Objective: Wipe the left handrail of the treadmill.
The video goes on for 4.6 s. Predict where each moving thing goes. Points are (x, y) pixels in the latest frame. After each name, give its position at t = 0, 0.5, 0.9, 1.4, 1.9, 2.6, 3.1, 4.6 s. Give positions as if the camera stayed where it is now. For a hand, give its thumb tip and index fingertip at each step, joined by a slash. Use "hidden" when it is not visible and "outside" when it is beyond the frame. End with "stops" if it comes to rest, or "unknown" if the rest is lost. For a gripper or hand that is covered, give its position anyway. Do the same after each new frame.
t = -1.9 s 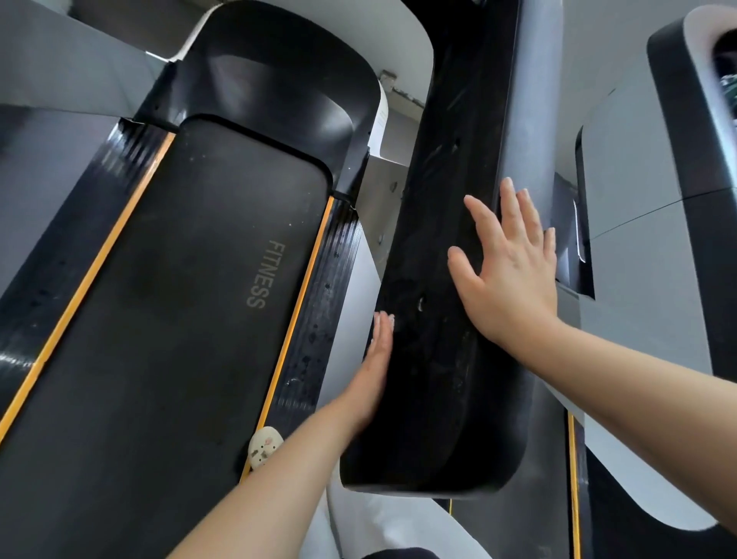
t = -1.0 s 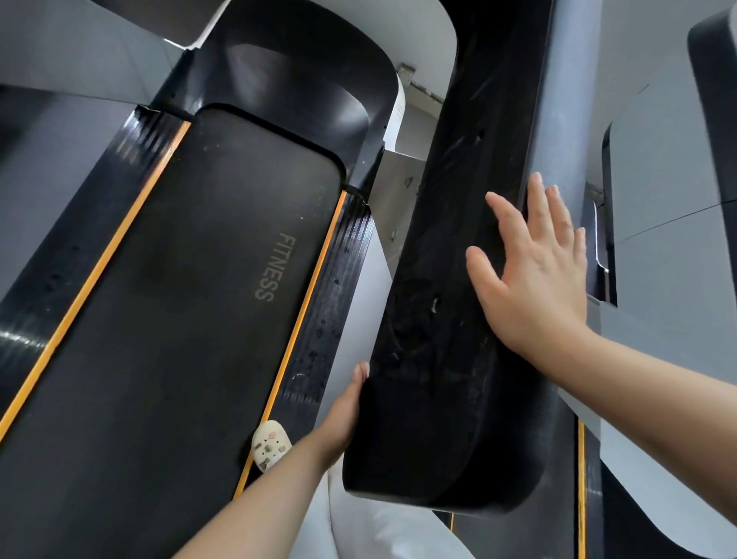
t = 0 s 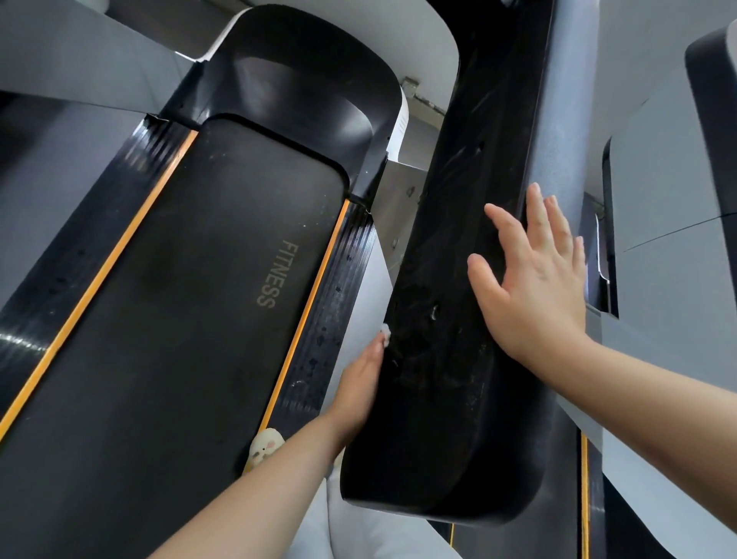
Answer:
small white wipe: (385, 334) (384, 326) (406, 273) (421, 287) (449, 362) (479, 249) (476, 233) (472, 209)
left hand: (381, 339)/(393, 326) (374, 314)/(408, 326) (397, 253)/(421, 270) (427, 275)/(421, 269) (495, 402)/(460, 335) (510, 267)/(488, 225) (508, 245)/(492, 209) (492, 240)/(494, 200)
right hand: (473, 250)/(484, 197) (475, 254)/(483, 201) (475, 253)/(483, 201) (492, 240)/(491, 195) (529, 216)/(540, 167) (544, 205)/(544, 160) (546, 205)/(545, 161) (543, 200)/(548, 164)

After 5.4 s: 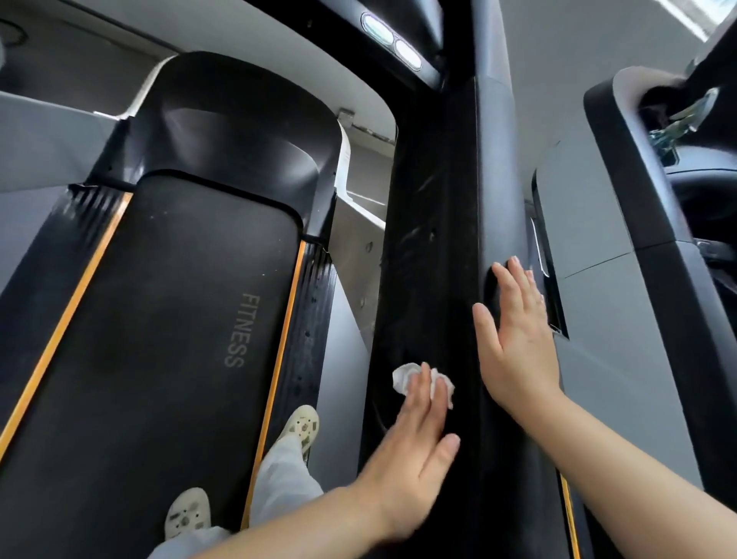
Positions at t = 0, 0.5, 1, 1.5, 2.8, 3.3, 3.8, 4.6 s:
small white wipe: (421, 383) (400, 386) (384, 382) (371, 384) (365, 338) (375, 291) (386, 282) (447, 301)
left hand: (465, 430)/(431, 368) (431, 435)/(413, 376) (414, 405)/(397, 365) (387, 378)/(373, 362) (375, 322)/(384, 326) (392, 270)/(394, 274) (406, 267)/(399, 266) (489, 358)/(464, 299)
right hand: (481, 303)/(493, 259) (472, 262)/(491, 220) (475, 261)/(491, 219) (475, 261)/(490, 219) (477, 262)/(493, 217) (475, 263)/(489, 219) (466, 204)/(491, 163) (478, 175)/(488, 147)

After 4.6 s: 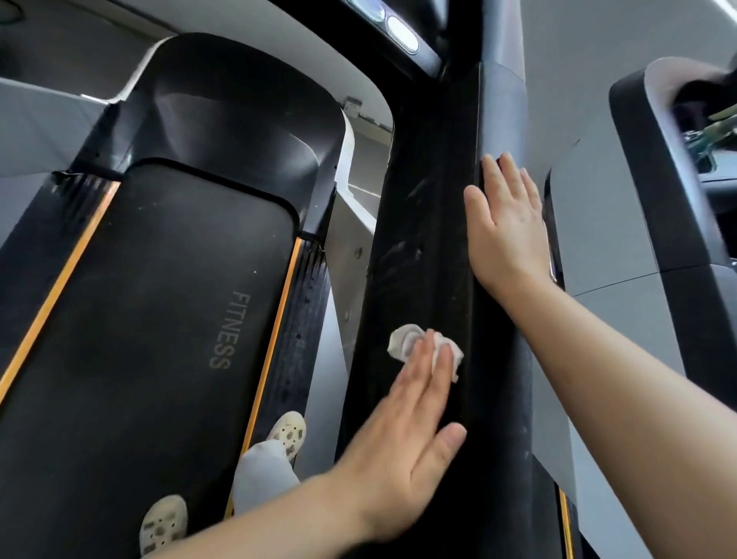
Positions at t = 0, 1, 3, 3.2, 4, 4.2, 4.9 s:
small white wipe: (424, 348) (394, 358) hidden (357, 339) (362, 310) (368, 277) (380, 302)
left hand: (471, 435)/(447, 343) (442, 406)/(419, 339) unknown
right hand: (476, 184)/(491, 149) (475, 181)/(490, 149) (445, 259)/(484, 200) stops

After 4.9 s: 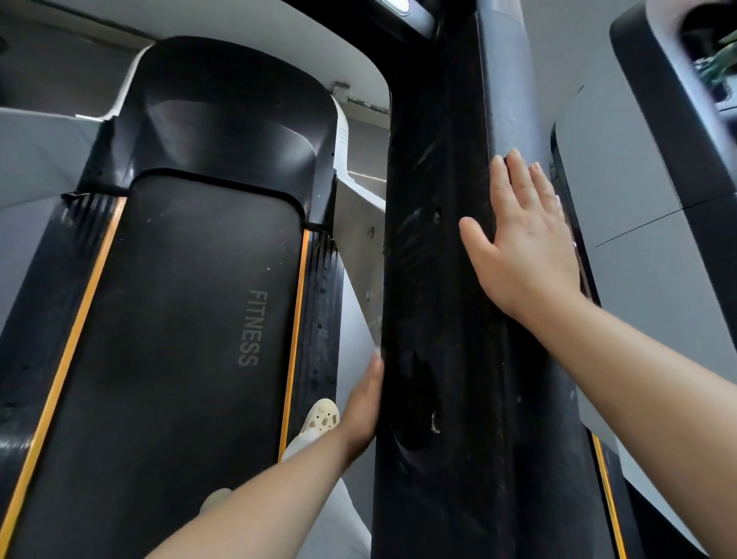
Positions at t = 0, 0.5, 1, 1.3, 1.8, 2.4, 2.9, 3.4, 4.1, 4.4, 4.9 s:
small white wipe: (403, 272) (423, 293) (447, 250) (469, 220) (484, 195) (456, 188) (468, 158) (453, 164) (466, 184) (479, 179) (504, 161)
left hand: (382, 355)/(405, 356) (451, 318)/(431, 282) (488, 277)/(461, 228) (512, 272)/(512, 204) (516, 258)/(520, 194) (496, 205)/(471, 175) (491, 174)/(492, 145) (489, 188)/(483, 147) (458, 174)/(467, 153) (477, 214)/(468, 172) (481, 171)/(491, 134)
right hand: (468, 211)/(499, 148) (470, 210)/(498, 150) (492, 200)/(498, 153) (525, 195)/(512, 154) (530, 192)/(518, 151) (517, 193)/(519, 153) (513, 193)/(516, 147) (513, 195)/(522, 150) (518, 196)/(524, 149) (508, 194)/(521, 149) (511, 194)/(525, 147)

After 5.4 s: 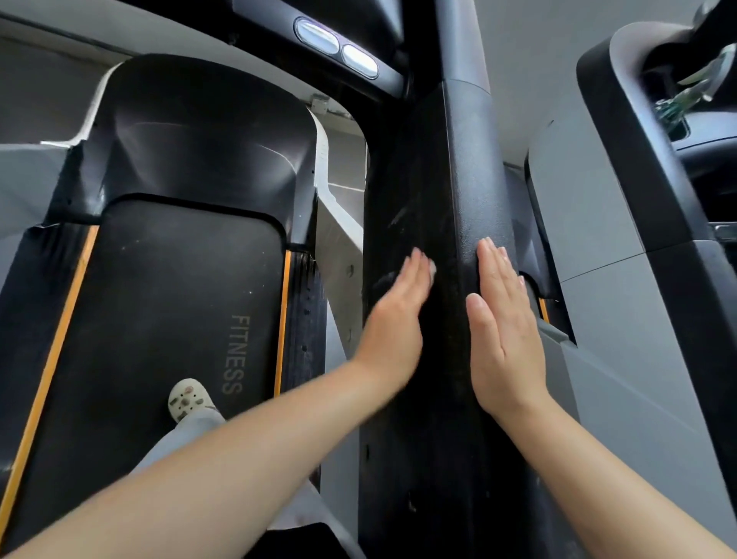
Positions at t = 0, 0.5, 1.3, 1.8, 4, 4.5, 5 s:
small white wipe: (431, 267) (429, 283) (409, 325) (393, 293) (366, 311) (362, 355) (361, 333)
left hand: (397, 305)/(415, 251) (401, 323)/(418, 265) (387, 341)/(403, 325) (390, 291)/(394, 308) (353, 324)/(370, 321) (347, 367)/(356, 356) (350, 345)/(356, 336)
right hand: (474, 293)/(484, 238) (465, 295)/(481, 240) (468, 295)/(481, 240) (465, 298)/(480, 238) (445, 315)/(462, 247) stops

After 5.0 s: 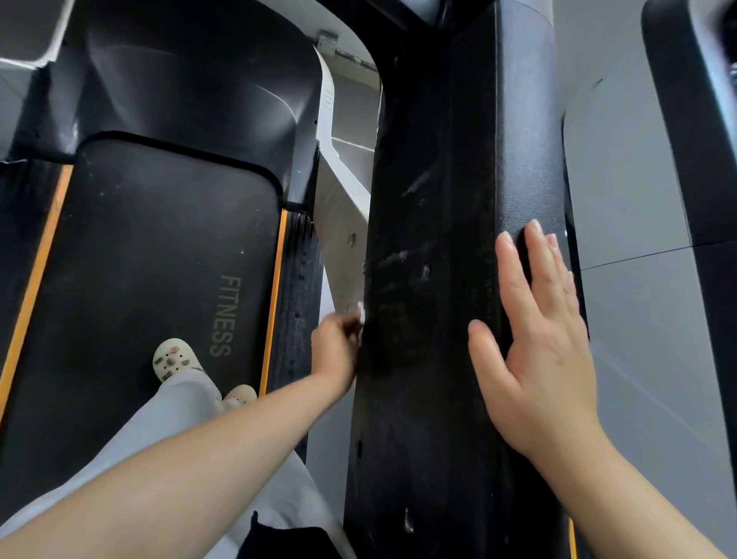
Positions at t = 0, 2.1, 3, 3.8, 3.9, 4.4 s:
small white wipe: (360, 313) (380, 209) (398, 270) (413, 210) (416, 223) (453, 227)
left hand: (347, 326)/(354, 316) (380, 208)/(380, 220) (387, 269)/(400, 274) (410, 204)/(416, 221) (403, 228)/(425, 225) (444, 227)/(447, 240)
right hand: (480, 317)/(506, 229) (482, 144)/(516, 63) (477, 145)/(514, 61) (474, 145)/(513, 62) (476, 142)/(515, 58) (499, 125)/(514, 68)

